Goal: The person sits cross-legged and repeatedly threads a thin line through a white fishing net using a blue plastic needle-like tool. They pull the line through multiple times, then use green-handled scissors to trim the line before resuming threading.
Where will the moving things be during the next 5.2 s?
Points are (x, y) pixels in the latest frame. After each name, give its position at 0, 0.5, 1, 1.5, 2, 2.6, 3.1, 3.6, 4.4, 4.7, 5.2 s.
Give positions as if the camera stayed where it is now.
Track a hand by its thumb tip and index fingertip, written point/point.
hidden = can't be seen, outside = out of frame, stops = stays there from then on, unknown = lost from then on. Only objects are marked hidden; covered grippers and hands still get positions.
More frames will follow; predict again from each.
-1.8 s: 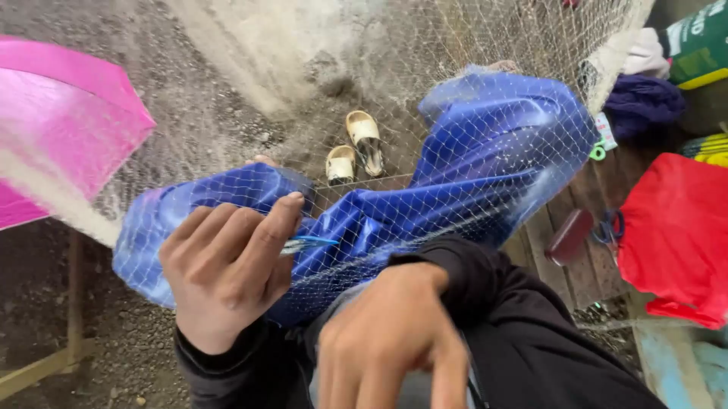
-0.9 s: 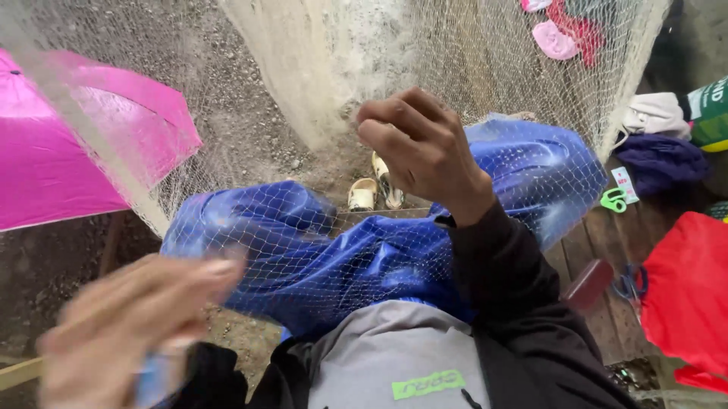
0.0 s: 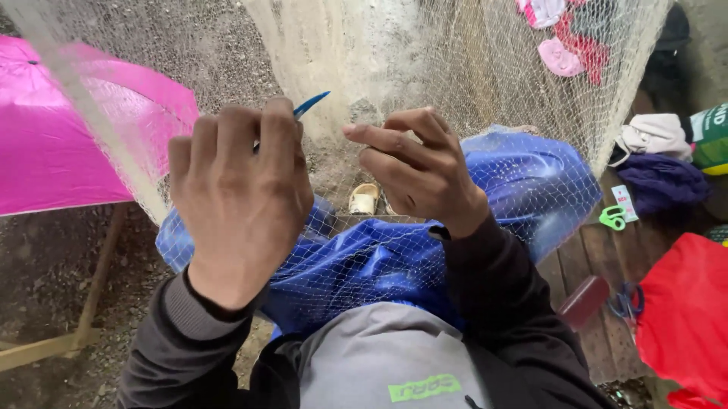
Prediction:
blue plastic netting needle: (273, 131) (284, 134) (269, 201) (252, 278) (210, 350) hidden hidden hidden hidden hidden (268, 312)
white fishing net: (373, 142) (375, 141) (363, 138) (359, 151) (360, 143) (348, 143) (342, 142) (345, 140) (355, 143) (361, 140) (360, 148)
left hand: (267, 123)/(273, 117) (299, 134)/(296, 121) (433, 159)/(418, 223) (239, 300)/(276, 285) (165, 357)/(157, 401) (286, 270)/(292, 248) (297, 273)/(311, 258) (308, 279)/(316, 263) (325, 291)/(337, 273) (326, 293)/(341, 275) (287, 324)/(302, 293)
right hand: (372, 152)/(366, 162) (371, 156)/(365, 165) (383, 152)/(351, 133) (335, 171)/(330, 174) (335, 148)/(339, 150) (320, 151)/(317, 142) (328, 142)/(322, 130) (336, 132)/(332, 123) (326, 138)/(333, 133) (347, 138)/(343, 136) (354, 181)/(345, 160)

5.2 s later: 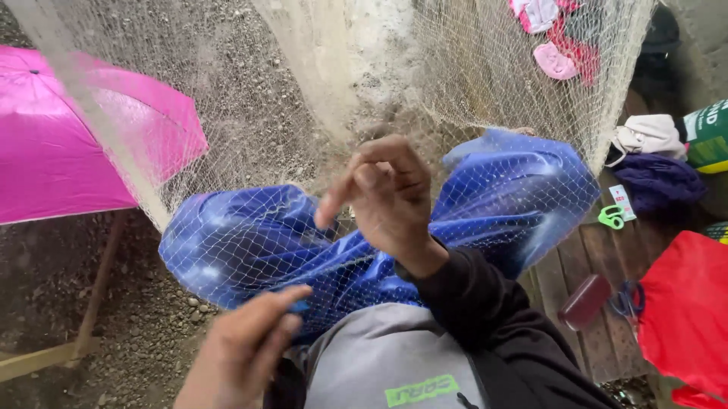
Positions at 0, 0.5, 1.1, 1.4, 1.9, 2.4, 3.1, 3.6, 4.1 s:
blue plastic netting needle: (279, 311) (217, 270) (305, 169) (333, 129) (217, 198) (289, 171) (280, 283) (277, 326) (266, 323)
white fishing net: (370, 148) (368, 154) (363, 150) (361, 149) (354, 149) (360, 142) (365, 140) (348, 141) (347, 143)
left hand: (297, 323)/(312, 293) (291, 241)/(282, 215) (325, 172)/(318, 158) (375, 130)/(360, 122) (312, 187)/(325, 177) (379, 215)/(375, 217) (257, 297)/(246, 207) (318, 311)/(346, 281) (312, 303)/(328, 274)
right hand: (366, 179)/(357, 159) (377, 173)/(370, 165) (366, 168)/(364, 164) (360, 148)/(367, 167) (352, 139)/(345, 137) (354, 141)/(352, 134) (354, 127)/(351, 131) (334, 137)/(332, 136) (347, 144)/(347, 136)

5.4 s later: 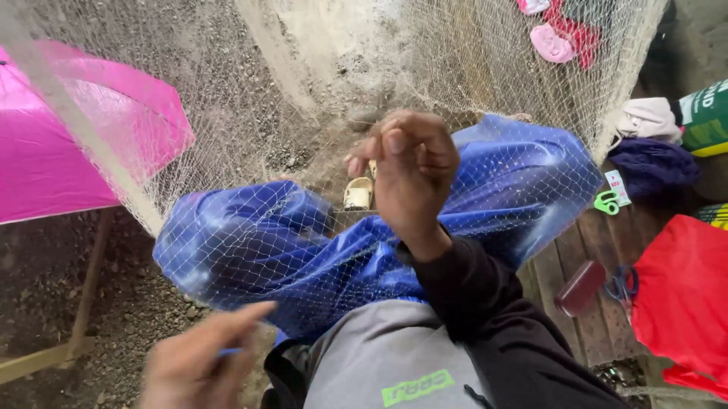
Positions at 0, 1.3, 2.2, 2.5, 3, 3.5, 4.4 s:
blue plastic netting needle: (225, 353) (298, 176) (240, 183) (268, 158) (247, 188) hidden hidden
white fishing net: (370, 136) (366, 145) (360, 140) (358, 141) (358, 139) (358, 139) (352, 135)
left hand: (249, 343)/(273, 310) (323, 156)/(324, 137) (338, 165)/(342, 182) (354, 154)/(347, 168) (383, 256)/(337, 228) (256, 311)/(267, 248) (322, 171)/(323, 186)
right hand: (396, 144)/(392, 132) (378, 151)/(383, 157) (360, 110)/(363, 114) (362, 115)/(364, 122) (353, 128)/(352, 122) (344, 132)/(344, 129) (361, 131)/(359, 130)

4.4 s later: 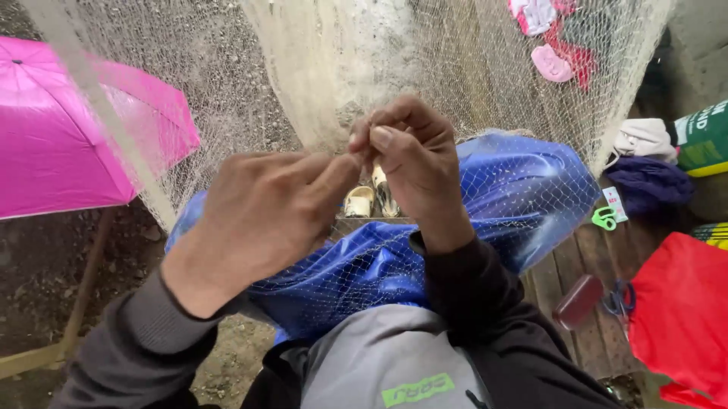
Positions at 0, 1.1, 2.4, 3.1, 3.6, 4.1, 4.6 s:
blue plastic netting needle: hidden hidden (271, 326) (265, 328) (263, 328) (264, 327) (164, 309)
white fishing net: (370, 136) (366, 135) (369, 141) (374, 148) (371, 148) (374, 145) (396, 154)
left hand: (339, 170)/(339, 184) (322, 285)/(322, 252) (312, 286)/(316, 258) (318, 291)/(311, 264) (318, 290)/(311, 264) (303, 307)/(325, 271) (209, 287)/(230, 272)
right hand: (377, 133)/(377, 132) (341, 111)/(340, 109) (343, 141)/(341, 133) (346, 156)/(341, 146) (339, 160)/(335, 146) (323, 145)/(340, 134) (401, 178)/(393, 173)

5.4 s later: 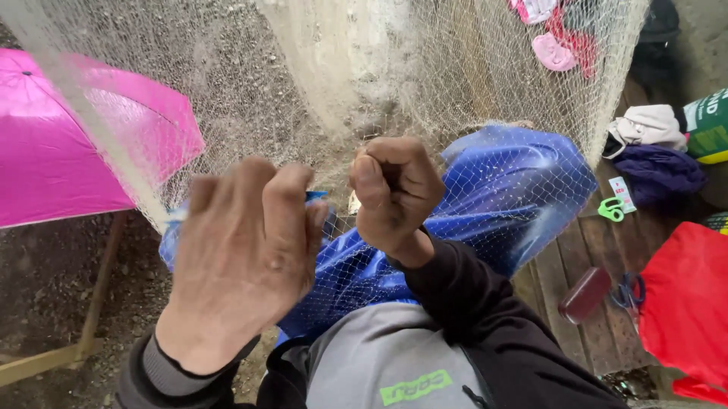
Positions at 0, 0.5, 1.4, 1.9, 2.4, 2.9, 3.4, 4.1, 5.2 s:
blue plastic netting needle: (256, 207) (252, 190) (371, 129) (252, 163) (299, 220) (183, 324) hidden hidden (261, 330)
white fishing net: (370, 148) (360, 144) (370, 155) (363, 144) (363, 131) (362, 128) (346, 133) (352, 147) (369, 144)
left hand: (319, 203)/(301, 177) (271, 187)/(294, 165) (356, 115)/(391, 123) (335, 149)/(337, 158) (353, 229)/(355, 205) (215, 321)/(209, 257) (321, 299)/(335, 271) (314, 288)/(326, 261) (280, 328)/(297, 275)
right hand: (367, 162)/(366, 165) (356, 161)/(359, 160) (350, 142)/(354, 153) (347, 124)/(350, 133) (347, 123)/(344, 129) (340, 117)/(336, 124) (335, 126)/(337, 141) (340, 173)/(333, 162) (385, 172)/(365, 157)

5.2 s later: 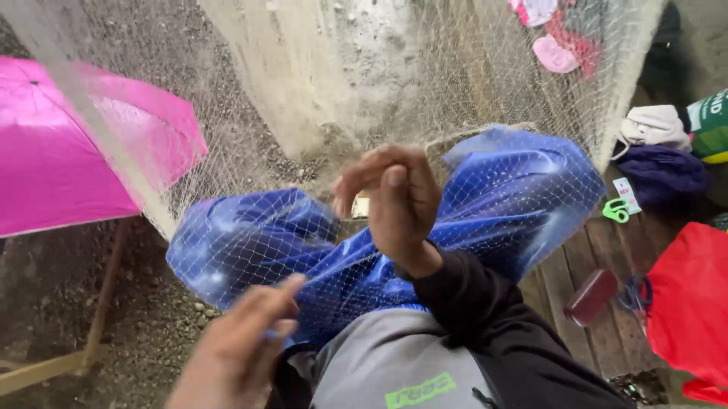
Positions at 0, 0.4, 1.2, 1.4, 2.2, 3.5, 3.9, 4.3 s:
blue plastic netting needle: (268, 334) (141, 298) (302, 153) (290, 155) (323, 137) hidden (203, 134) (245, 148)
white fishing net: (375, 148) (385, 148) (388, 142) (387, 142) (382, 149) (356, 139) (350, 134) (356, 130)
left hand: (287, 332)/(304, 278) (200, 287)/(205, 229) (305, 146)/(313, 137) (308, 156)/(305, 145) (368, 138)/(356, 122) unknown
right hand: (392, 175)/(372, 161) (389, 171)/(373, 165) (385, 179)/(363, 163) (388, 177)/(365, 162) (355, 164)/(354, 165) (341, 125)/(340, 125) (354, 133)/(349, 120) (362, 132)/(354, 114)

